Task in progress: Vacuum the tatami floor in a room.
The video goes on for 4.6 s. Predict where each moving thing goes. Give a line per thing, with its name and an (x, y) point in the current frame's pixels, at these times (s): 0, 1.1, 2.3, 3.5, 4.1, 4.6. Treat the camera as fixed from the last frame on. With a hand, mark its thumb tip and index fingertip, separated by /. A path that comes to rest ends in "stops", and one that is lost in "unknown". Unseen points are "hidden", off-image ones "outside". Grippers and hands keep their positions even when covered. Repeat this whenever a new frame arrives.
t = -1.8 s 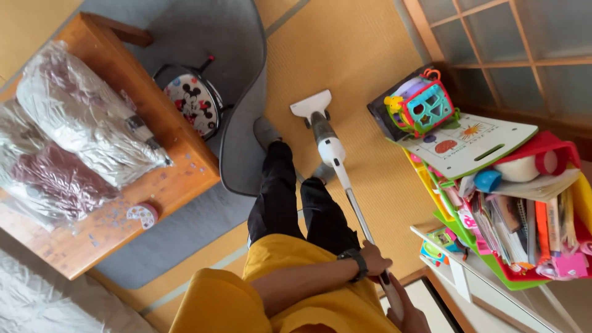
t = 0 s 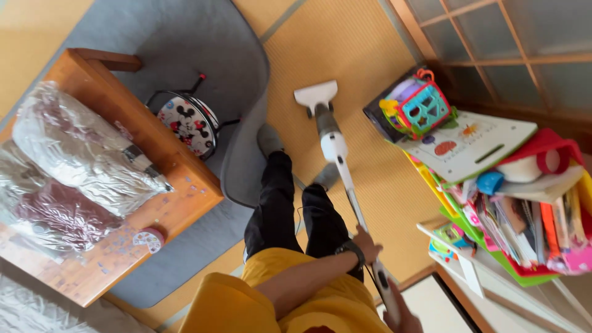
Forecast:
white stick vacuum cleaner: (334, 148) (320, 63) outside (392, 84) (379, 137) (381, 143)
left hand: (381, 245)/(354, 222) (376, 172)/(358, 165) outside (372, 198)/(363, 176) (377, 232)/(354, 209) (395, 233)/(368, 211)
right hand: (400, 294)/(406, 266) (367, 216)/(376, 184) (325, 19)/outside (363, 224)/(384, 202) (367, 279)/(387, 252) (384, 280)/(393, 262)

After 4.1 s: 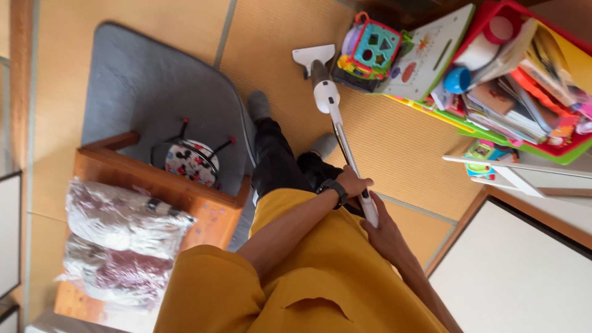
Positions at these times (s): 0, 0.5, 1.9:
white stick vacuum cleaner: (327, 98) (333, 103) (146, 73)
left hand: (372, 182)/(348, 172) (393, 176)/(363, 168) (253, 96)/(231, 101)
right hand: (364, 224)/(375, 193) (385, 220)/(390, 200) (259, 123)/(251, 109)

